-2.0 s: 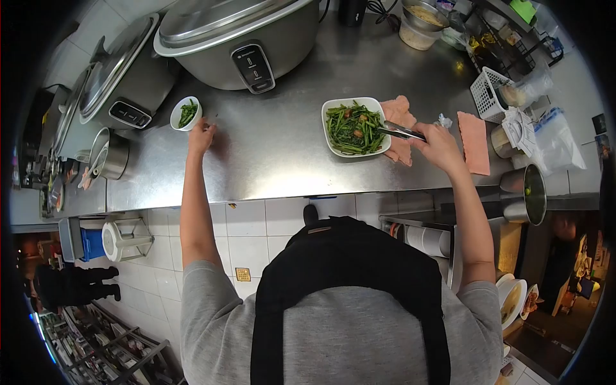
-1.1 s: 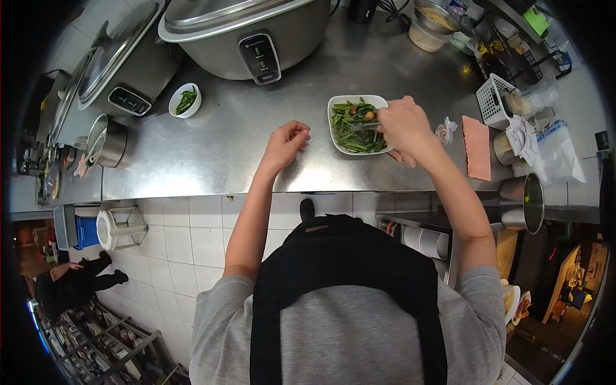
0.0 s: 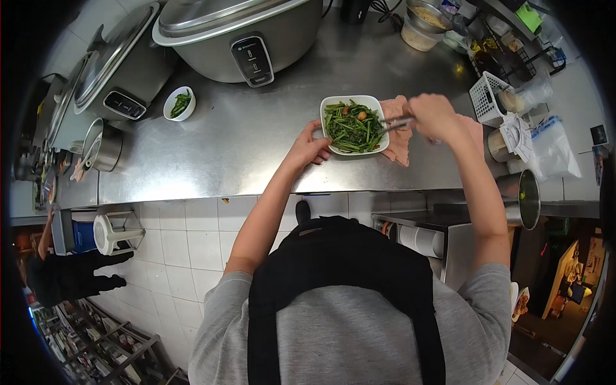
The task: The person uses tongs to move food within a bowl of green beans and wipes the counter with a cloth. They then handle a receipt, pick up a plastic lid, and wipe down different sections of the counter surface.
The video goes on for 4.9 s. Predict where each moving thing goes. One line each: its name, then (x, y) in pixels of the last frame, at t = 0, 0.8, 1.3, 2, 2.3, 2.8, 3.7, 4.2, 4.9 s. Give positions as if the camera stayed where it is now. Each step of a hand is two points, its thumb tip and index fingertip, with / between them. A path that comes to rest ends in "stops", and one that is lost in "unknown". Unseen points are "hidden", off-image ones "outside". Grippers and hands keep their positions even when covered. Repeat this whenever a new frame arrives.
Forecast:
metal tongs: (400, 121) (371, 146) (398, 110) (368, 106) (359, 118) (376, 131) (347, 122) (376, 107) (81, 147)
left hand: (329, 140)/(322, 125) (329, 141)/(321, 125) (313, 151)/(307, 141) (273, 139)/(279, 130) (263, 144)/(271, 135) (262, 138)/(271, 129) (264, 141)/(273, 132) (259, 137)/(268, 128) (91, 149)/(86, 153)
right hand: (414, 122)/(414, 116) (388, 144)/(387, 139) (411, 120)/(408, 111) (386, 106)/(386, 99) (374, 119)/(380, 116) (391, 137)/(393, 129) (360, 125)/(360, 115) (387, 118)/(390, 110) (253, 104)/(260, 76)

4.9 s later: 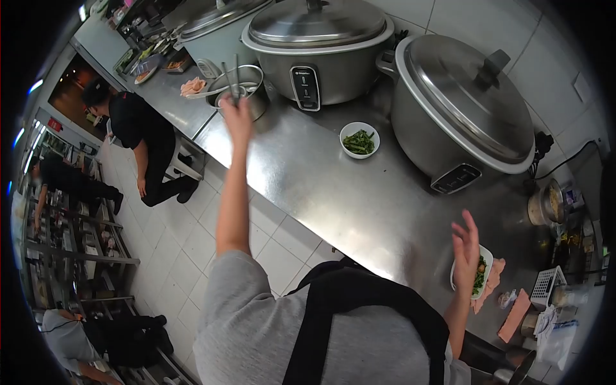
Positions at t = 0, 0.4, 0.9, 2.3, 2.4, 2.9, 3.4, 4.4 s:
crumpled peach cloth: (491, 282) (491, 282) (491, 282) (479, 332) (478, 334) (449, 329) (455, 324) (460, 318)
left hand: (244, 98)/(234, 96) (225, 92)/(215, 82) (347, 151)/(347, 146) (491, 311)/(489, 318) (479, 317)/(473, 321) (456, 270)/(458, 262) (451, 271)/(455, 264) (453, 273)/(454, 253)
right hand: (456, 237)/(468, 214) (495, 265)/(505, 253) (499, 302)/(503, 299) (488, 353)/(485, 351) (494, 354)/(491, 352) (457, 301)/(464, 284) (470, 311)/(472, 297) (473, 303)/(474, 290)

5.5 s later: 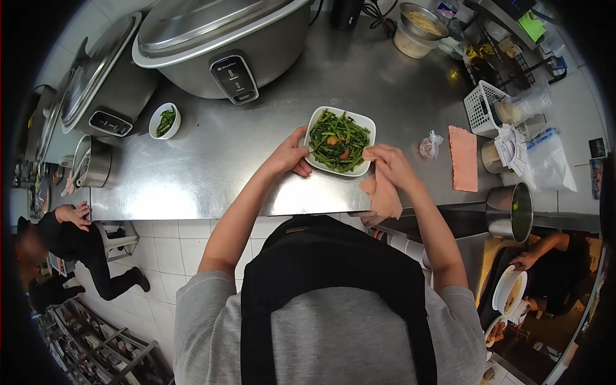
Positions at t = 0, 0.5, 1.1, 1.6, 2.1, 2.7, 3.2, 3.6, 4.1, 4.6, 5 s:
square white bowl of green beans: (340, 141) (333, 141) (327, 131) (327, 132) (335, 129) (331, 134) (345, 128) (434, 217) (469, 299) (478, 301) (478, 301)
crumpled peach cloth: (383, 195) (386, 192) (383, 186) (383, 188) (355, 189) (377, 182) (383, 187) (381, 181) (379, 174) stops
left hand: (305, 154)/(308, 130) (299, 134)/(305, 118) (300, 149)/(300, 131) (302, 152)/(300, 133) (316, 156)/(310, 136) (306, 153)/(304, 133) (312, 140)/(314, 129) (394, 197)/(399, 186) (460, 290)/(464, 277) (462, 234)/(463, 220) (435, 204)/(428, 188)
right hand: (379, 161)/(367, 152) (380, 151)/(370, 140) (378, 126)/(369, 111) (370, 144)/(360, 133) (323, 132)/(323, 133) (366, 121)/(367, 119) (364, 205)/(377, 187) (438, 236)/(448, 227) (532, 325)/(540, 321) unknown

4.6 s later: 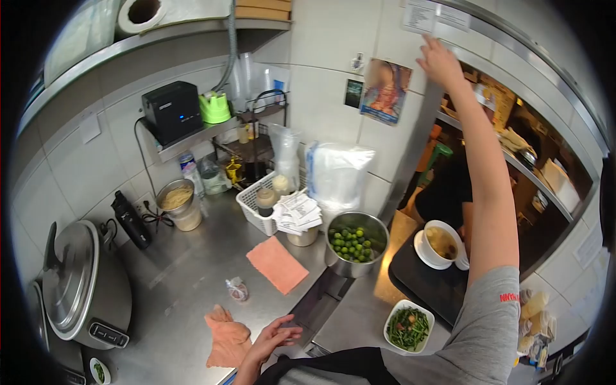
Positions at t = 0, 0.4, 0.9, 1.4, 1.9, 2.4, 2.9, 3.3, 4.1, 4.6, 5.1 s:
crumpled peach cloth: (227, 338) (227, 338) (227, 338) (183, 339) (198, 304) stops
white paper receipt: (420, 16) (338, 26) outside outside outside stops
left hand: (289, 331)/(291, 317) (237, 339)/(238, 328) outside outside outside/(154, 377) outside/(159, 379) outside/(160, 378) outside/(158, 377) outside/(163, 377) stops
right hand: (420, 59)/(425, 49) (348, 61)/(347, 40) (244, 381)/(224, 382) (192, 363)/(180, 357) (181, 377)/(169, 361) outside (185, 372)/(177, 369) (184, 382)/(175, 378) outside/(184, 384) outside outside

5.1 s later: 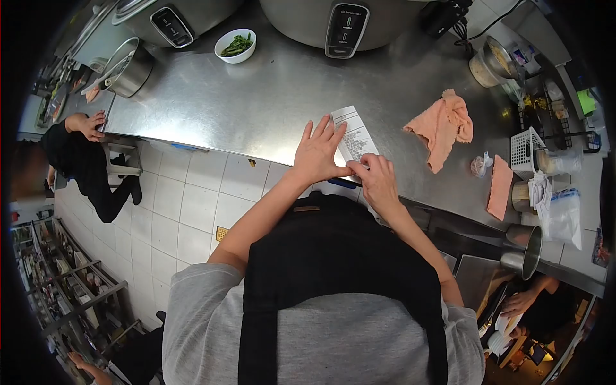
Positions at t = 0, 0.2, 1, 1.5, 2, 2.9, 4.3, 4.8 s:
white paper receipt: (354, 136) (355, 135) (356, 138) (357, 139) (424, 189) hidden hidden hidden
right hand: (363, 174)/(352, 165) (361, 173)/(353, 166) (396, 169)/(399, 149) (395, 177)/(398, 157) (422, 202)/(447, 179) unknown

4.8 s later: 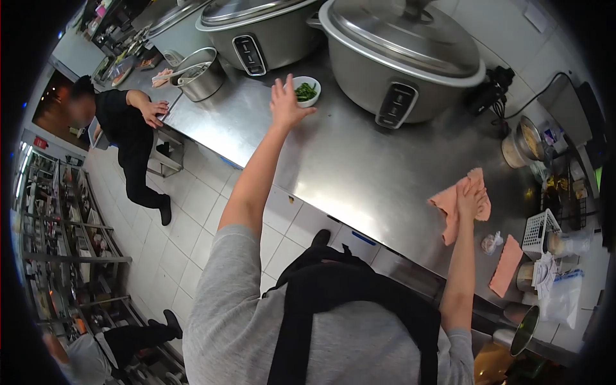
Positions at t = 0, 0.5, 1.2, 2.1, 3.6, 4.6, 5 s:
small round white bowl of greens: (305, 91) (315, 73) stops
crumpled peach cloth: (461, 202) (345, 148) (243, 144) (509, 297) (503, 283) hidden hidden
small knotted clear plastic bag: (492, 244) (492, 244) (492, 244) (501, 252) (485, 224) (323, 317) hidden
left hand: (309, 111)/(288, 75) (319, 92)/(295, 59) (239, 155)/(229, 131) (493, 258)/(510, 233) (470, 226)/(479, 191) (231, 346)/(229, 347) (209, 299)/(208, 299)
right hand: (461, 183)/(481, 178) (331, 132)/(350, 114) (232, 167)/(230, 159) (523, 303)/(534, 294) (513, 270)/(519, 263) (206, 215)/(197, 200) (159, 204)/(153, 197)

